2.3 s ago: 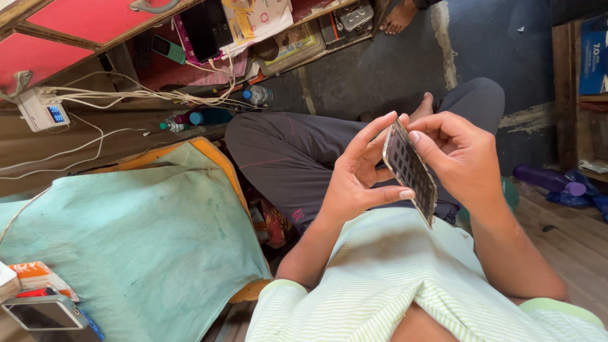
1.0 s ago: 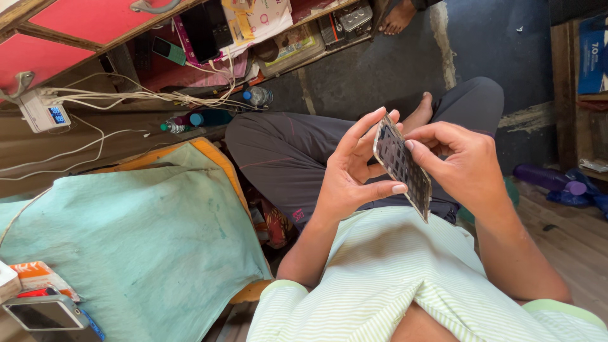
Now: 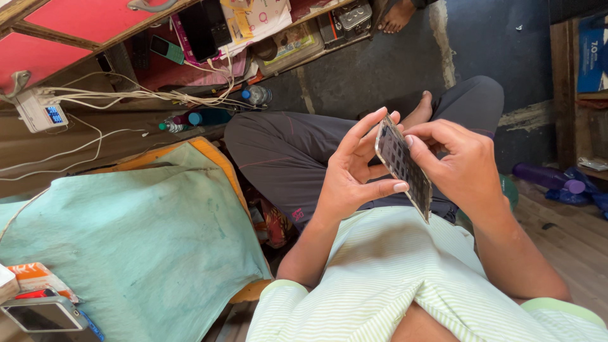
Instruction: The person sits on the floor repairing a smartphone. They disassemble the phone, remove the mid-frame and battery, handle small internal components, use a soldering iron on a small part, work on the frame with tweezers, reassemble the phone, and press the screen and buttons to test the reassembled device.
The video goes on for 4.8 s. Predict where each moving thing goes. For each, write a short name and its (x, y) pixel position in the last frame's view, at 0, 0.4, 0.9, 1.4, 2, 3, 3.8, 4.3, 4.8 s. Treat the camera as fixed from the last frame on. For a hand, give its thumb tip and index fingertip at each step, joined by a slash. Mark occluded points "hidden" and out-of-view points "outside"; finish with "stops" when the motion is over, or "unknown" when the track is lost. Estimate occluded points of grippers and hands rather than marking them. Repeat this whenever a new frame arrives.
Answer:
phone frame with grid-patterned panel: (404, 166) (408, 170) (411, 173) (411, 172) (415, 172) (407, 172) stops
left hand: (402, 188)/(382, 111) (407, 195)/(390, 116) (408, 198)/(393, 123) (409, 197)/(393, 122) (413, 195)/(395, 122) (405, 191)/(391, 119) (408, 193)/(393, 121) (405, 191)/(390, 119) (403, 191)/(390, 120)

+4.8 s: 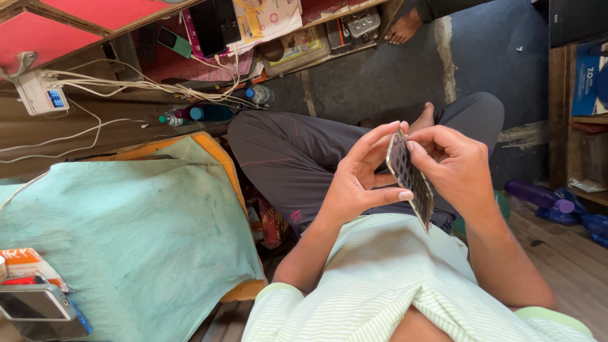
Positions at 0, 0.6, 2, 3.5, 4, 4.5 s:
phone frame with grid-patterned panel: (409, 178) (387, 171) (320, 148) (346, 124) (397, 167) (391, 167)
metal tweezers: hidden hidden hidden hidden (543, 136) (498, 146)
left hand: (405, 197)/(396, 126) (377, 175)/(366, 110) (301, 144)/(289, 93) (357, 72)/(350, 43) (387, 167)/(378, 92) (381, 174)/(367, 100)
right hand: (412, 147)/(411, 137) (391, 134)/(391, 123) (475, 73)/(495, 59) unknown

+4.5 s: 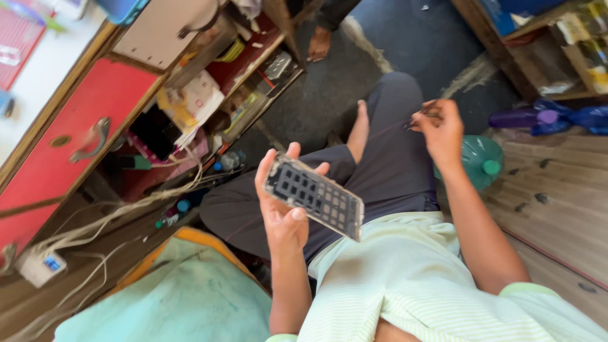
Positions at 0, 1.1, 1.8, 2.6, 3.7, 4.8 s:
phone frame with grid-patterned panel: (314, 197) (333, 204) (336, 205) (336, 205) (337, 209) (338, 211)
metal tweezers: (423, 116) (379, 184) (380, 179) (383, 174) (384, 172) (392, 182)
left hand: (303, 211)/(271, 152) (349, 236)/(297, 169) (348, 235)/(299, 167) (347, 234)/(299, 167) (337, 232)/(300, 164) (331, 232)/(300, 162)
right hand: (414, 109)/(426, 98) (344, 177)/(351, 168) (348, 177)/(356, 167) (354, 175)/(359, 163) (361, 178)/(362, 163) (359, 182)/(366, 171)

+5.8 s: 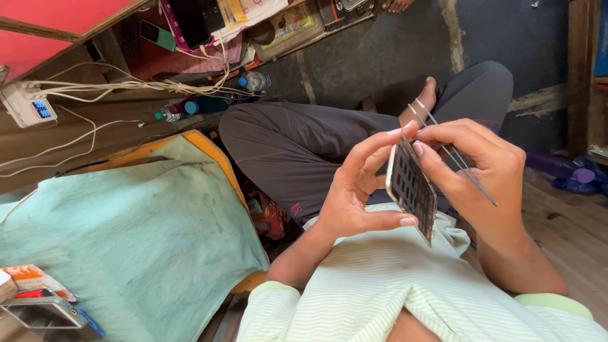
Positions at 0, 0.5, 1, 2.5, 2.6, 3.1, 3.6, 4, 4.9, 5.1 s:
phone frame with grid-patterned panel: (411, 188) (415, 187) (415, 188) (419, 187) (417, 186) (416, 184) (411, 182) (410, 182) (356, 181) (344, 193)
metal tweezers: (454, 154) (452, 161) (448, 164) (456, 153) (454, 152) (449, 155) (446, 156) (443, 155) (383, 159) (363, 169)
left hand: (411, 224)/(394, 139) (419, 225)/(401, 143) (420, 227)/(401, 145) (421, 222)/(407, 140) (420, 220)/(405, 137) (419, 217)/(404, 135) (412, 211)/(396, 130) (413, 210)/(394, 131) (340, 151)/(340, 130) (333, 161)/(328, 149)
right hand: (422, 146)/(425, 131) (417, 147)/(417, 136) (415, 146)/(416, 135) (420, 142)/(418, 137) (420, 142)/(417, 137) (418, 147)/(417, 135) (417, 147)/(414, 132) (416, 149)/(412, 133) (360, 151)/(364, 137) (344, 164)/(345, 152)

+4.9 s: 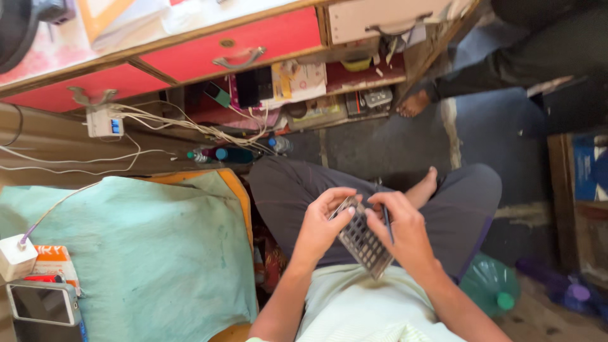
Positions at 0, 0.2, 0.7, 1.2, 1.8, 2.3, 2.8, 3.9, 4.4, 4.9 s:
phone frame with grid-patterned panel: (362, 238) (348, 249) (350, 252) (350, 247) (344, 243) (344, 247) (348, 250) (353, 261) (356, 262) (358, 264)
metal tweezers: (388, 223) (369, 230) (389, 186) outside outside outside outside hidden hidden hidden
white smartphone with open back: hidden outside outside outside outside outside (415, 214) (402, 248) (389, 239) (381, 239)
left hand: (352, 210)/(355, 193) (343, 219)/(341, 208) (347, 220)/(346, 214) (347, 222)/(341, 207) (339, 218)/(330, 206) (338, 219)/(329, 206) (341, 219)/(333, 208) (345, 218)/(341, 216) (346, 220)/(348, 217) (350, 221)/(350, 218)
right hand: (370, 213)/(374, 201) (354, 222)/(356, 211) (382, 192)/(378, 176) outside outside outside (415, 181)/(402, 178) (401, 255)/(394, 221) (390, 242)/(377, 234) (367, 247)/(369, 240)

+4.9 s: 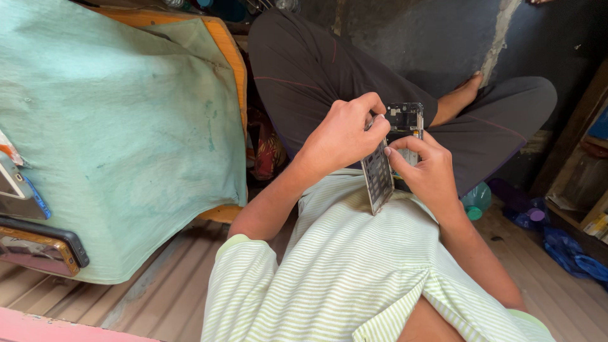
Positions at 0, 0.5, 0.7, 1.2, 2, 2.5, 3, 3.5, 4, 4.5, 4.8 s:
white smartphone with open back: (405, 145) (405, 148) (405, 148) (404, 150) (408, 148) (410, 147) (409, 150) (409, 151) (414, 150) (405, 162) (399, 160)
left hand: (382, 119)/(379, 116) (384, 120)/(379, 119) (386, 120)/(380, 119) (388, 121)/(381, 120) (393, 129)/(387, 126) (396, 131)/(390, 128) (395, 131)/(390, 125) (394, 130)/(386, 125) (389, 129)/(385, 123) (372, 124)/(380, 117) (376, 130)/(377, 121)
right hand: (388, 152)/(391, 145) (388, 152)/(392, 146) (389, 152)/(392, 146) (390, 151)/(391, 147) (394, 155)/(396, 144) (395, 154)/(398, 142) (396, 154)/(397, 142) (395, 158)/(397, 148) (408, 157)/(403, 148) (408, 174)/(434, 134) (398, 174)/(416, 133)

